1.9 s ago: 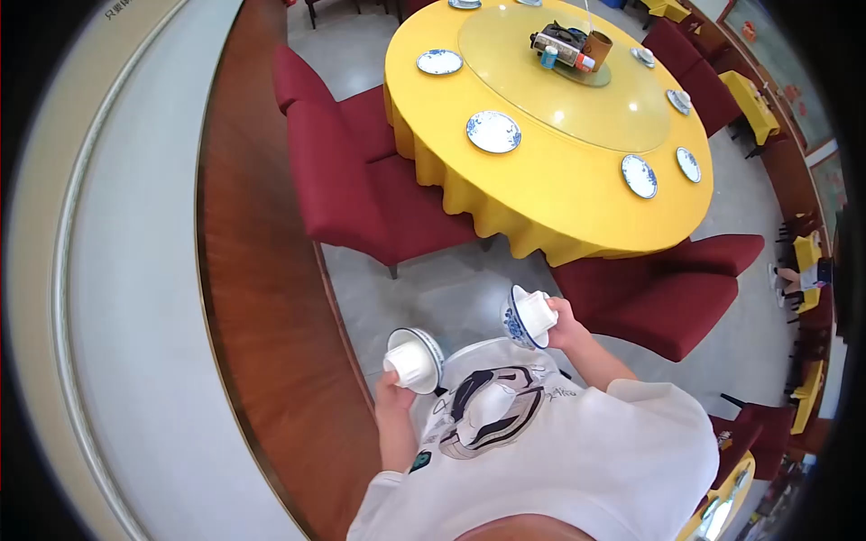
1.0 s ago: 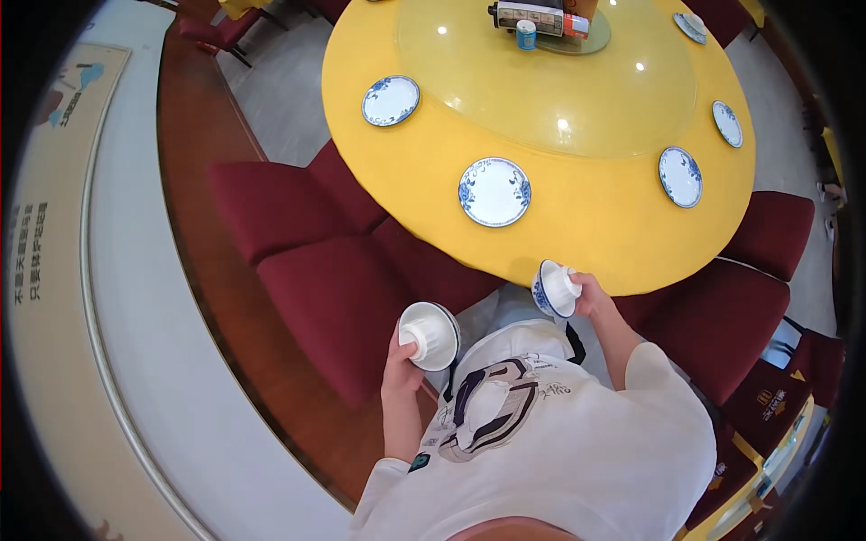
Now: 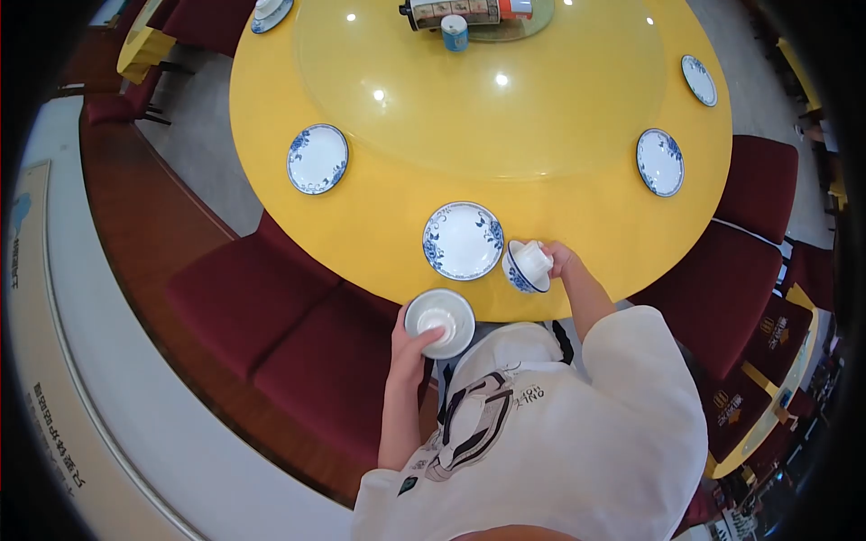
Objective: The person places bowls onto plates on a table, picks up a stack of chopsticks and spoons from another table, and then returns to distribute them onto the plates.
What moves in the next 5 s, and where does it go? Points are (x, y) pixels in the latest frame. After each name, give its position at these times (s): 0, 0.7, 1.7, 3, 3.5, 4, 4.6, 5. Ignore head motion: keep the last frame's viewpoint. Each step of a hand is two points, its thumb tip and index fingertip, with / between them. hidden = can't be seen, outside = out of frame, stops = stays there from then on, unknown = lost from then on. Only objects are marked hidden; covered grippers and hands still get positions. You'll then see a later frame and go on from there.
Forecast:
blue-patterned bowl with white cup: (440, 323) (467, 241) stops
blue-patterned bowl with white cup: (528, 265) (524, 266) (487, 220) (372, 191) stops
left hand: (440, 329)/(424, 301) (478, 243)/(441, 224) (328, 420)/(309, 422) (351, 441)/(333, 455) (504, 449)/(503, 443) (492, 501)/(490, 494) (469, 491)/(468, 485) (449, 487)/(447, 484)
right hand: (540, 247)/(513, 246) (539, 249)/(508, 248) (494, 217)/(464, 198) (369, 184)/(386, 156) (435, 372)/(424, 364) (448, 455)/(438, 447) (476, 412)/(472, 400) (504, 395)/(504, 382)

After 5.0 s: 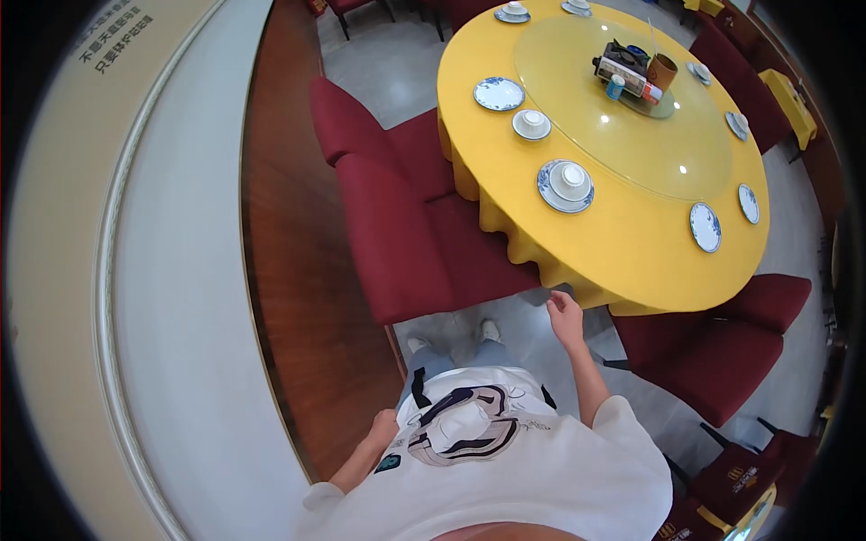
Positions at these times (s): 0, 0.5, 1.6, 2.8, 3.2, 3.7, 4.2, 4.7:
left hand: (400, 419)/(399, 417) (377, 382)/(376, 379) (349, 327)/(347, 326) (374, 340)/(374, 341) (365, 333)/(365, 329) (333, 292)/(332, 290) (335, 292)/(331, 294) (332, 253)/(343, 253)
right hand: (549, 303)/(552, 293) (528, 311)/(533, 304) (500, 328)/(505, 325) (522, 330)/(524, 328) (515, 328)/(516, 328) (464, 347)/(467, 349) (447, 345)/(450, 344) (430, 332)/(434, 334)

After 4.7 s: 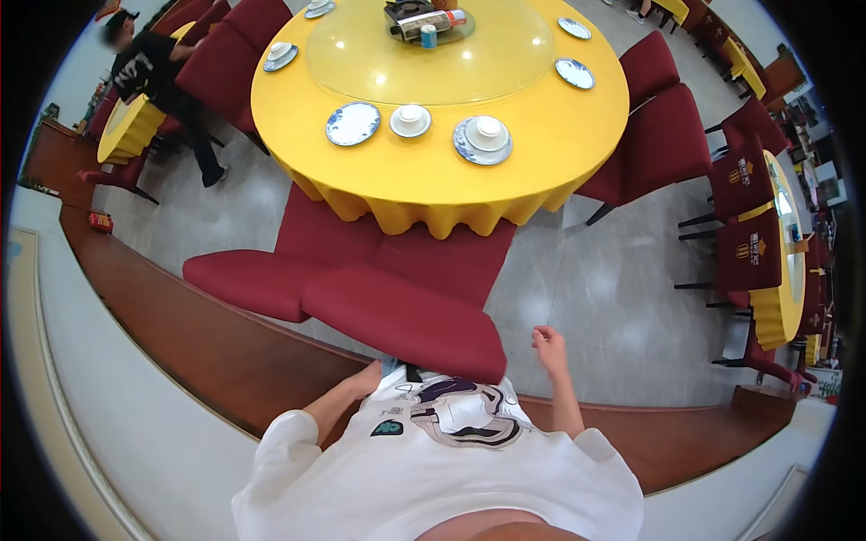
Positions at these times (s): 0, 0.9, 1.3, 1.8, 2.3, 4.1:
left hand: (404, 381)/(405, 371) (319, 364)/(330, 357) (301, 357)/(313, 350) (208, 305)/(226, 310) (208, 320)/(216, 313) unknown
right hand: (536, 333)/(535, 332) (480, 304)/(485, 302) (449, 285)/(454, 284) (291, 253)/(298, 251) (234, 260)/(242, 258) (239, 245)/(243, 250)

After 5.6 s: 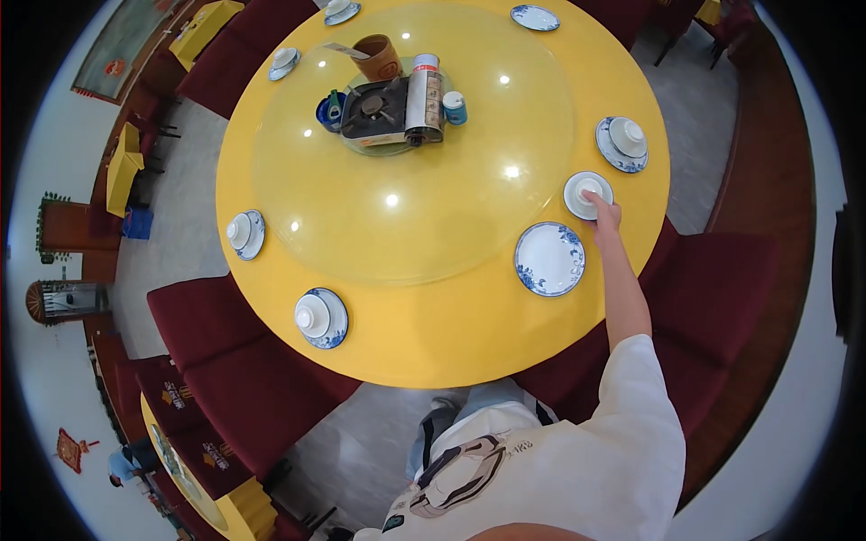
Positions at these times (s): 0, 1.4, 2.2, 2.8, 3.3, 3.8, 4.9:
blue-patterned bowl with white cup: (587, 195) (545, 259) (547, 262) (547, 262) (547, 262) (547, 262) hidden
right hand: (584, 192)/(592, 192) (553, 255)/(580, 240) (248, 473)/(240, 455) (206, 427)/(188, 408) (154, 365)/(146, 353) (130, 306)/(133, 308) (184, 193)/(187, 191)

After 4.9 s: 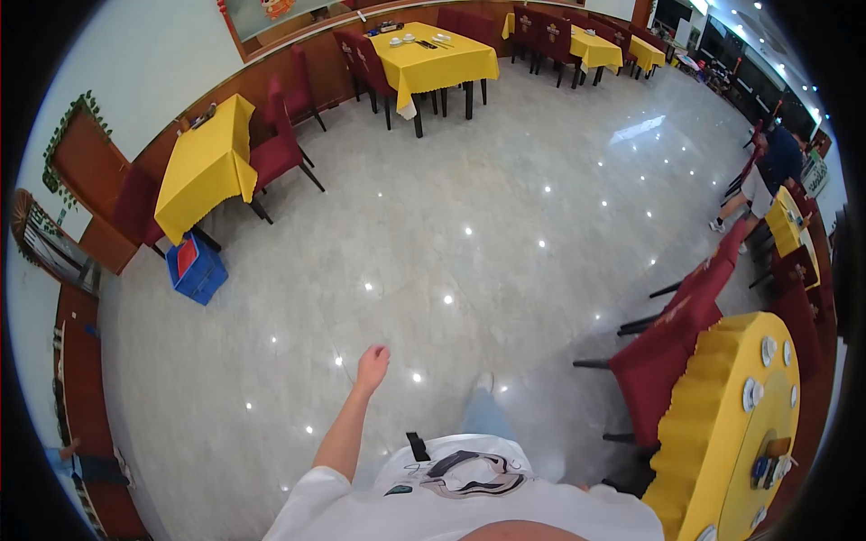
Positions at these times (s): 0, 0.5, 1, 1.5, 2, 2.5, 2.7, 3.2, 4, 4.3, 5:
blue-patterned bowl with white cup: (395, 42) (395, 42) (395, 42) (395, 42) (395, 42) (395, 42) (395, 42) (396, 42) (398, 39) (401, 38) (421, 35)
blue-patterned bowl with white cup: (409, 38) (409, 38) (409, 38) (409, 38) (409, 38) (409, 38) (409, 38) (409, 38) (406, 36) (411, 32) (428, 30)
left hand: (385, 348)/(388, 349) (379, 302)/(380, 311) (397, 155)/(400, 160) (416, 116)/(413, 122) (400, 97)/(402, 101) (401, 47)/(399, 49) (397, 43)/(392, 47) (393, 37)/(387, 46) (400, 34)/(392, 41) (401, 33)/(398, 39) (416, 30)/(415, 37)
right hand: (555, 471)/(556, 467) (507, 237)/(512, 242) (492, 169)/(494, 172) (501, 129)/(502, 132) (455, 58)/(456, 61) (434, 36)/(435, 39) (423, 32)/(425, 34) (408, 32)/(414, 36) (404, 33)/(407, 33) (409, 28)/(412, 29) (428, 24)/(421, 31)

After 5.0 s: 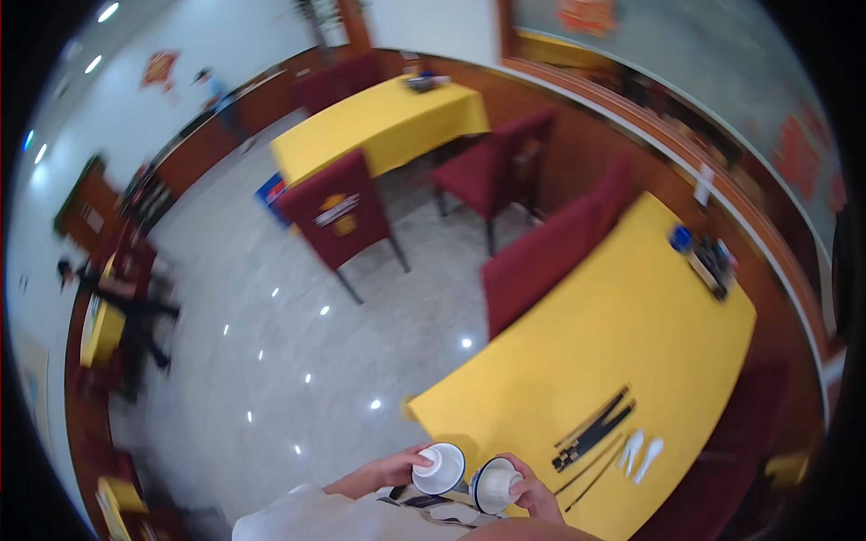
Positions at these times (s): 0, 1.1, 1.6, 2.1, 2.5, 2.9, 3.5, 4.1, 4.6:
blue-patterned bowl with white cup: (437, 468) (185, 537) outside outside hidden hidden hidden hidden hidden
blue-patterned bowl with white cup: (497, 486) (187, 502) (149, 502) outside hidden hidden hidden hidden hidden
left hand: (431, 461)/(448, 449) outside/(181, 529) outside unknown
right hand: (511, 491)/(496, 461) (170, 496)/(179, 503) (136, 498)/(145, 509) outside unknown

